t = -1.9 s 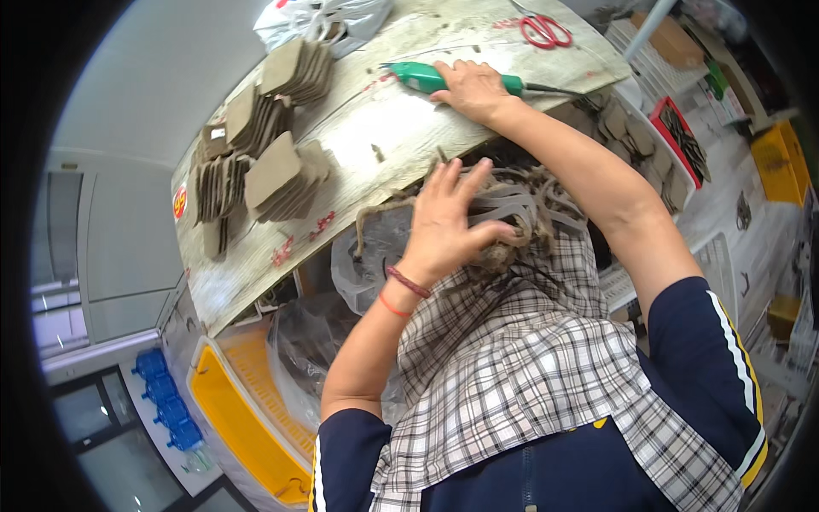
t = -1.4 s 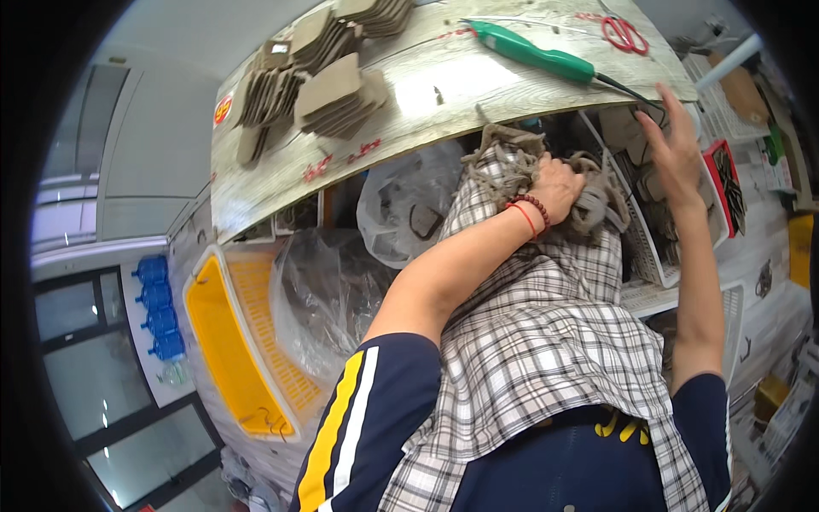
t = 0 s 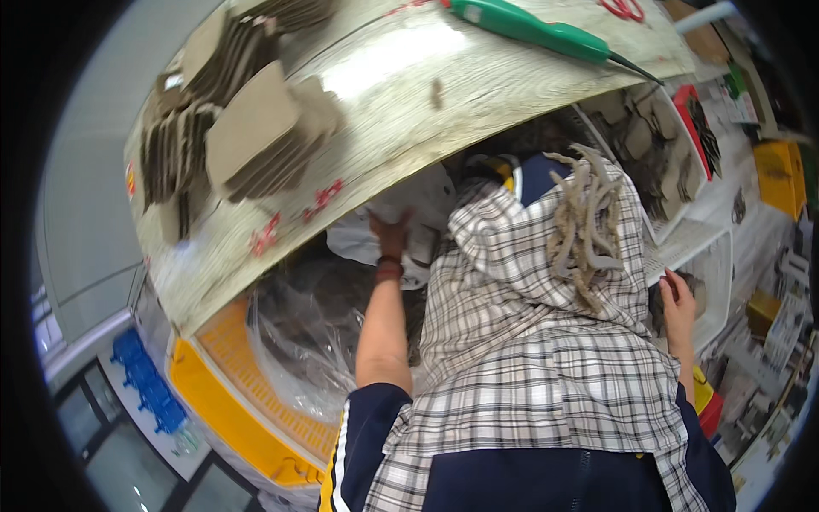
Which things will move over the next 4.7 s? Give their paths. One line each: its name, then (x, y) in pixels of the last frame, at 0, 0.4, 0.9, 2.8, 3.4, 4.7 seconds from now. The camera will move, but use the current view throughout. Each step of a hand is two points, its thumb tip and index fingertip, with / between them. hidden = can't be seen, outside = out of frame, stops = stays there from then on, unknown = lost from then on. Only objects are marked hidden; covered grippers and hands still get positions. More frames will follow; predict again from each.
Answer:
stack of untrimmed brown fabric pads: hidden hidden hidden (628, 348) (638, 351) (728, 60)
left hand: (403, 213)/(358, 206) (401, 147)/(359, 140) (373, 160)/(339, 158) (362, 220)/(364, 211) (429, 138)/(421, 139) outside/(566, 11)
right hand: (663, 281)/(667, 268) (657, 306)/(662, 292) (661, 310)/(664, 301) (629, 346)/(628, 318) (637, 355)/(637, 324) (636, 116)/(671, 83)

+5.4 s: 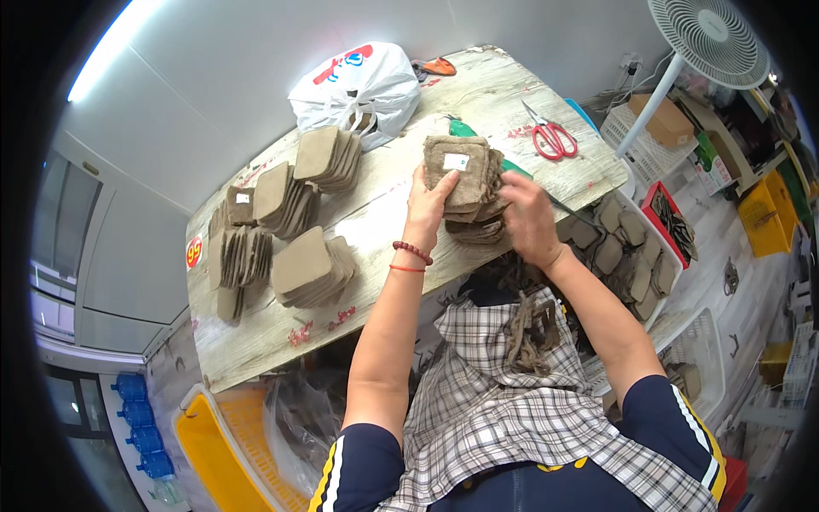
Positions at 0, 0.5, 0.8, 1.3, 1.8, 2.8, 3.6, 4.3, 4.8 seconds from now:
green electric cutter: (502, 161) (507, 165) (526, 167) (532, 172) (576, 235) (575, 295) (579, 354) (584, 356) (596, 350)
brown fabric pad: (457, 170) (461, 171) (481, 171) (466, 171) (452, 172) (527, 250) (465, 272) (491, 289) (514, 315)
left hand: (455, 174)/(442, 161) (463, 183)/(431, 149) (482, 183)/(461, 149) (472, 176)/(447, 158) (455, 181)/(438, 171) (546, 279)/(542, 253) (465, 280)/(457, 257) (498, 301)/(491, 278) (521, 325)/(519, 301)
right hand: (502, 213)/(503, 190) (523, 191)/(524, 159) (542, 197)/(550, 175) (537, 192)/(544, 178) (571, 245)/(572, 246) (569, 320)/(579, 299) (584, 372)/(580, 354) (588, 377)/(584, 354) (598, 368)/(591, 354)

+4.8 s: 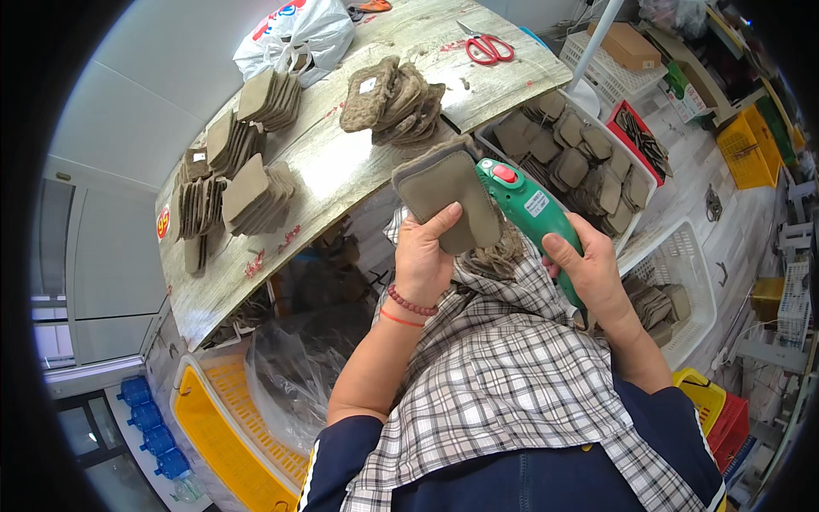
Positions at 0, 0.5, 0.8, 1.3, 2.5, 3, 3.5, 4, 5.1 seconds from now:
green electric cutter: (534, 211) (549, 224) (543, 233) (519, 227) (512, 244) (499, 247) (470, 247) (524, 209) (612, 218)
bunch of brown fabric scraps: (496, 253) (496, 253) (496, 253) (496, 253) (496, 253) (496, 253) (496, 253) (496, 253) (527, 180)
brown fabric pad: (447, 197) (435, 207) (433, 217) (441, 241) (429, 268) (418, 255) (420, 281) (242, 275) (237, 265)
left hand: (454, 205)/(451, 184) (432, 215)/(434, 188) (430, 227)/(437, 194) (443, 246)/(452, 216) (434, 252)/(436, 208) (406, 238)/(404, 229) (414, 261)/(414, 248) (218, 274)/(214, 273) (481, 157)/(476, 154)
right hand: (545, 237)/(540, 231) (565, 250)/(558, 234) (560, 260)/(557, 237) (535, 249)/(534, 244) (532, 265)/(530, 244) (517, 268)/(514, 250) (491, 267)/(487, 251) (540, 224)/(537, 226) (620, 237)/(610, 242)

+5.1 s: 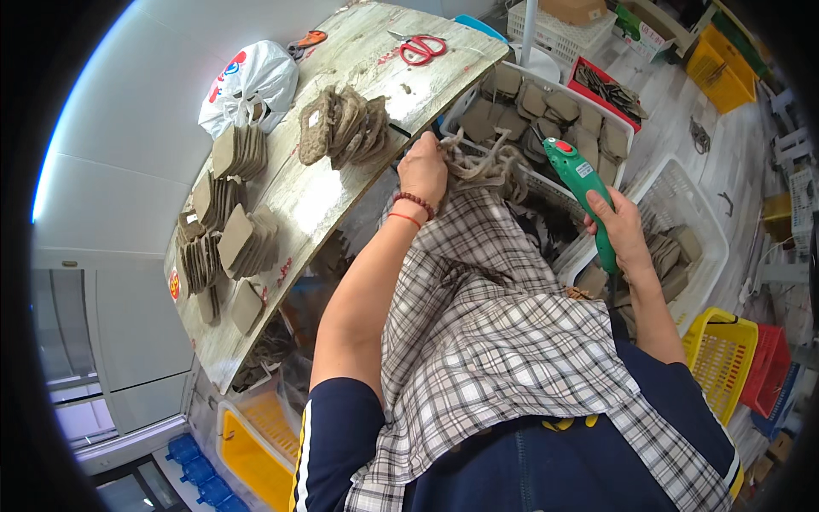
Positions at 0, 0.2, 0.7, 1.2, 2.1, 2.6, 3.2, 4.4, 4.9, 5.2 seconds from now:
green electric cutter: (580, 178) (586, 177) (601, 180) (522, 177) (458, 188) (465, 184) (480, 171) (490, 202) (496, 219) (490, 230)
bunch of brown fabric scraps: (486, 164) (488, 177) (461, 177) hidden hidden hidden hidden hidden hidden hidden
brown fabric pad: (315, 125) (315, 125) (315, 125) (324, 124) (326, 152) (358, 152) (406, 178) (424, 224) (396, 233) (404, 244)
left hand: (440, 154)/(435, 152) (451, 162)/(452, 152) (376, 133)/(375, 138) (346, 138)/(310, 120) (325, 170)/(323, 157) (364, 168)/(352, 155) (410, 192)/(401, 176) (413, 233)/(414, 204) (380, 219)/(377, 213) (390, 227)/(388, 217)
right hand: (591, 194)/(586, 203) (598, 193)/(593, 203) (604, 192)/(597, 198) (531, 193)/(532, 192) (470, 216)/(475, 200) (474, 211)/(479, 197) (492, 194)/(496, 188) (507, 220)/(508, 219) (514, 234)/(516, 233) (509, 245)/(512, 239)

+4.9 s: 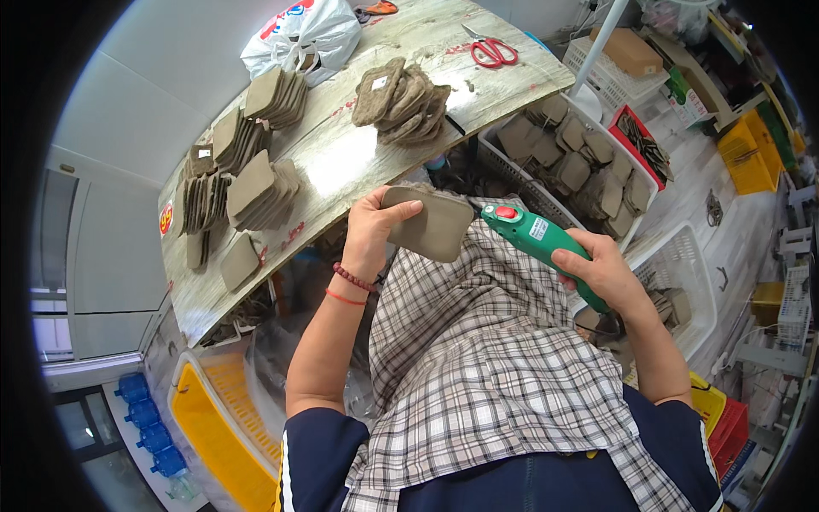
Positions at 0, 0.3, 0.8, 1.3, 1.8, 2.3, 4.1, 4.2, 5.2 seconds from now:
green electric cutter: (536, 236) (528, 244) (506, 243) (516, 205) (530, 218) (506, 188) (558, 206) (557, 208) (539, 227)
brown fabric pad: (429, 223) (433, 236) (439, 262) (331, 178) (334, 156) stops
brown fabric pad: (377, 91) (377, 91) (377, 91) (377, 91) (383, 88) (342, 106) (444, 168) (444, 168) (423, 212)
left hand: (419, 203)/(416, 197) (427, 215)/(425, 204) (437, 244)/(437, 232) (323, 188)/(306, 178) (396, 98)/(369, 91) (343, 123)/(334, 110) (427, 179)/(431, 152) (428, 181)/(431, 154) (413, 193)/(412, 183)
right hand: (553, 254)/(550, 254) (545, 263)/(544, 258) (524, 263)/(524, 256) (530, 226)/(531, 231) (541, 236)/(539, 236) (519, 214)/(519, 206) (574, 234)/(570, 218) (573, 237)/(570, 219) (557, 247)/(552, 246)

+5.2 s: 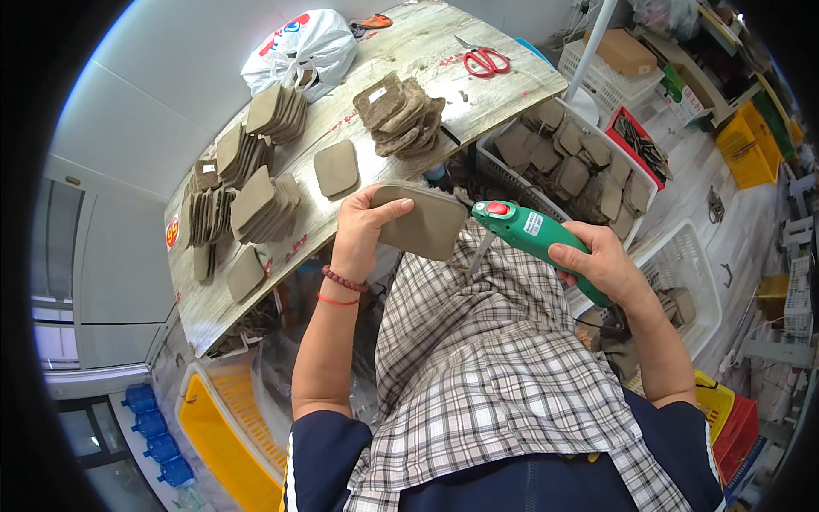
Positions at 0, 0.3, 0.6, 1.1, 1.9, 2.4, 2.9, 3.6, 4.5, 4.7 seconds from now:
green electric cutter: (532, 232) (521, 239) (510, 238) (521, 215) (507, 207) (502, 205) (497, 199) (524, 203) (467, 187) (468, 181)
brown fabric pad: (420, 221) (430, 238) (442, 255) (387, 191) (441, 198) (430, 192) (426, 189) (324, 154) (393, 167) (403, 176)
left hand: (409, 204)/(409, 194) (423, 219)/(423, 208) (440, 238)/(441, 225) (397, 204)/(388, 185) (457, 213)/(440, 192) (447, 203)/(431, 183) (443, 201)/(425, 182) (331, 162)/(316, 152) (415, 184)/(393, 160) (425, 194)/(403, 167)
right hand: (550, 251)/(547, 250) (539, 257)/(538, 251) (530, 258)/(528, 249) (532, 235)/(530, 236) (516, 231)/(518, 227) (510, 232)/(515, 225) (505, 226)/(510, 217) (528, 223)/(531, 221) (475, 211)/(485, 200) (477, 205)/(486, 198)

